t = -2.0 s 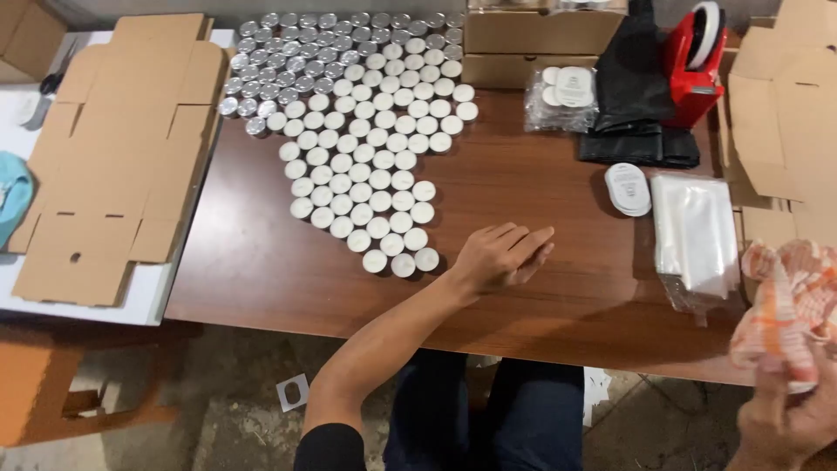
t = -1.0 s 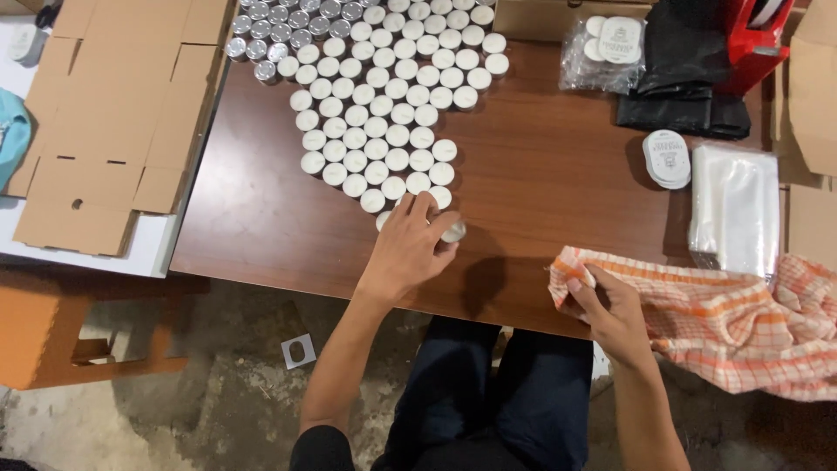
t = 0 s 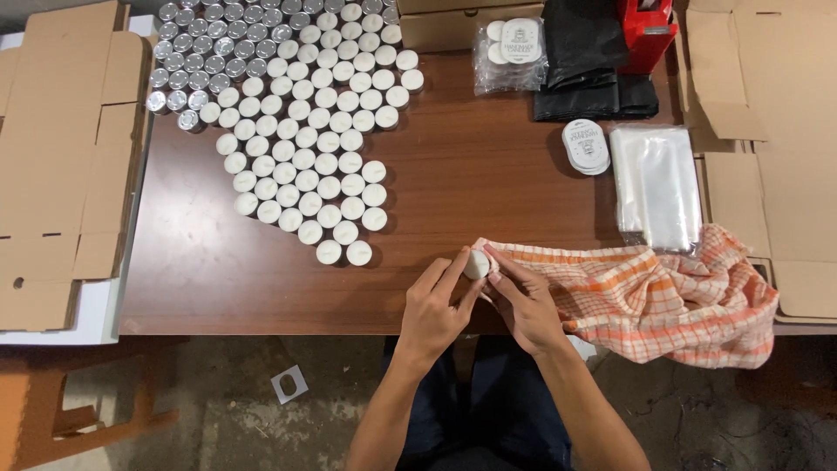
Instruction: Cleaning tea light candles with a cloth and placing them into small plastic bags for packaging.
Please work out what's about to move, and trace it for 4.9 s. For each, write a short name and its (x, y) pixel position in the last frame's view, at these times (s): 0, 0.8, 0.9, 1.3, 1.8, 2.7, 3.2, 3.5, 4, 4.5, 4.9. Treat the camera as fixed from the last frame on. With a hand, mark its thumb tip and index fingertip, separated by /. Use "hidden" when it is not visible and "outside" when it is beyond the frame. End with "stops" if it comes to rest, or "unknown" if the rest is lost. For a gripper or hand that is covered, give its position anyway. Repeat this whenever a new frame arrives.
orange and white checked cloth: (647, 298) (644, 297) (645, 297) (644, 299) (642, 298) (631, 295) (627, 294) (628, 292) stops
right hand: (491, 273)/(487, 246) (500, 280)/(499, 256) (500, 276)/(499, 256) (499, 271)/(497, 246) (497, 270)/(493, 258) (490, 278)/(486, 261) (489, 276)/(487, 258) (485, 275)/(483, 259) (494, 280)/(493, 266) stops

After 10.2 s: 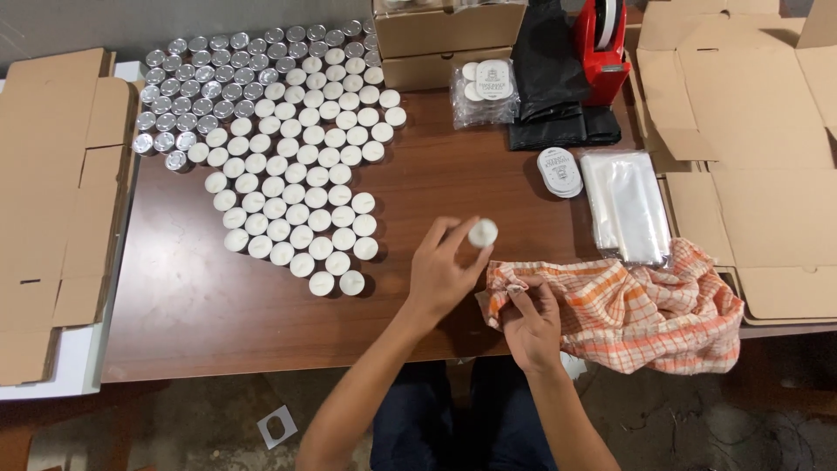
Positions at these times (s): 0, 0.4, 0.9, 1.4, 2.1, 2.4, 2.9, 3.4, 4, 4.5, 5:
white tea light candle: (483, 233) (506, 183) stops
white tea light candle: (365, 247) (365, 247) (365, 247) (365, 247) (390, 257) (457, 271) (470, 287) (466, 289) (476, 295) stops
left hand: (489, 248)/(475, 220) (513, 197)/(503, 176) (514, 196)/(487, 165) (376, 259)/(350, 252) (397, 263)/(380, 256) (461, 285)/(448, 256) (475, 299)/(461, 271) (470, 301)/(459, 275) (477, 308)/(469, 280) stops
right hand: (511, 291)/(512, 288) (514, 291)/(518, 289) (516, 292)/(520, 288) (515, 291)/(519, 287) (508, 290)/(516, 275) (491, 294)/(493, 276) (485, 292)/(476, 269) (489, 295)/(485, 289) (489, 303)/(481, 279) (491, 305)/(482, 281) (496, 307)/(491, 288)

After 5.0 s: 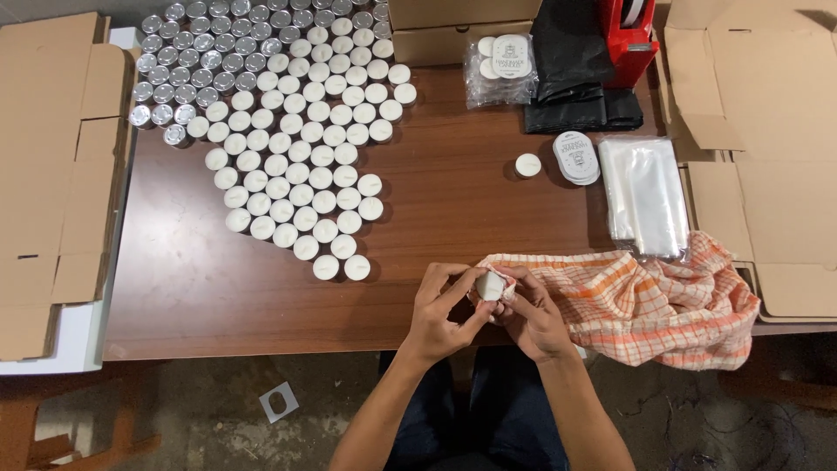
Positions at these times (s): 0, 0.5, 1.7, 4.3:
white tea light candle: (489, 285) (477, 273) (488, 280) (493, 276)
left hand: (492, 300)/(483, 271) (476, 284)/(466, 255) (493, 293)/(481, 264) outside

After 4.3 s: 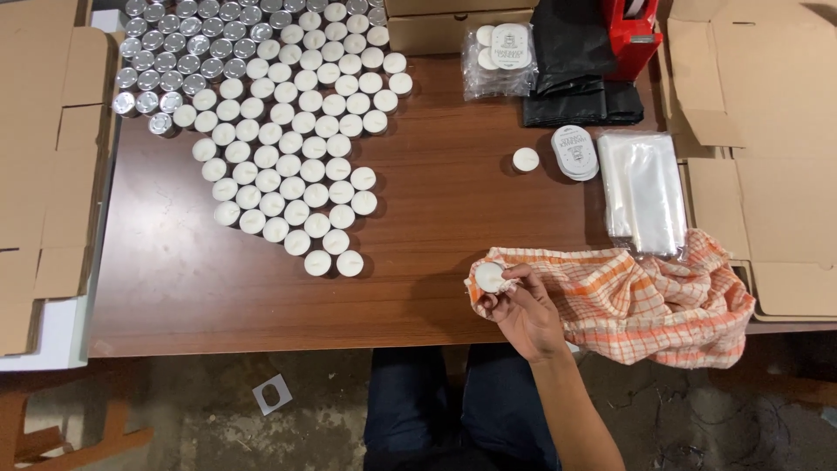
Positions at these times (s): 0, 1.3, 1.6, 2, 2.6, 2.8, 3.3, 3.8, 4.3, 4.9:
orange and white checked cloth: (625, 300) (629, 303) (626, 302) (627, 300) (628, 300) (631, 303) (634, 302) (642, 303) (641, 303) (634, 305)
white tea light candle: (489, 276) (475, 281) (475, 276) (473, 277) (468, 273) (470, 273) (472, 272) (471, 272) (468, 233) (514, 179)
left hand: outside (480, 294)/(469, 265) (477, 289)/(468, 263) (474, 290)/(467, 262) (471, 285)/(460, 259) (472, 284)/(460, 258) (475, 284)/(462, 259) (474, 284)/(462, 260) (475, 244)/(460, 218) (520, 191)/(503, 172)
right hand: (509, 287)/(508, 275) (501, 280)/(495, 271) (493, 284)/(488, 274) (491, 285)/(488, 278) (483, 285)/(485, 285) (484, 284)/(485, 279) (484, 287)/(485, 278) (483, 287)/(484, 282) (491, 285)/(489, 277) (495, 292)/(491, 288)

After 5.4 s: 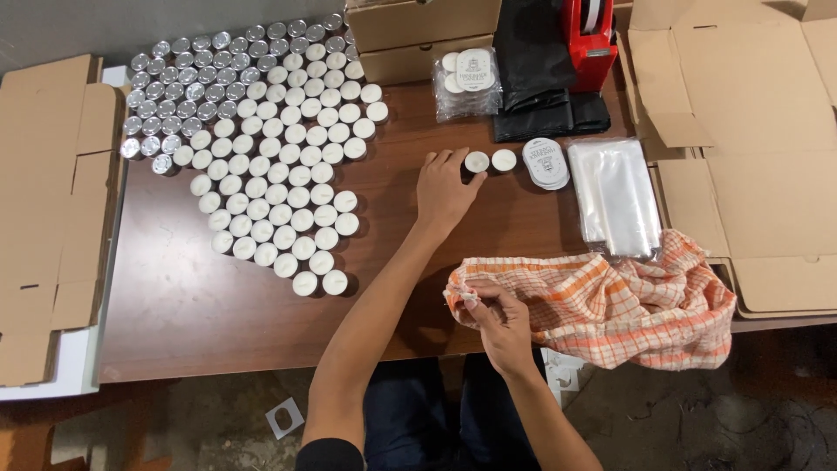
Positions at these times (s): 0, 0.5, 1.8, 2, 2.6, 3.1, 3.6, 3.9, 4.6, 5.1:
white tea light candle: (347, 224) (347, 224) (445, 275) (447, 281) (448, 284) (445, 290) (456, 300) (456, 297) (462, 302) (447, 292)
left hand: (483, 175)/(466, 151) (372, 223)/(347, 209) (452, 292)/(437, 259) (454, 298)/(438, 264) (449, 297)/(434, 268) (446, 300)/(431, 273) (453, 308)/(444, 283) (452, 306)/(443, 283) (456, 310)/(446, 285) (448, 301)/(432, 274)
right hand: (471, 299)/(467, 293) (483, 294)/(482, 294) (476, 287)/(468, 275) (469, 293)/(463, 273) (465, 290)/(460, 282) (466, 299)/(467, 297) (472, 307)/(463, 286) (467, 307)/(459, 283) (472, 309)/(468, 290) (466, 296)/(467, 301)

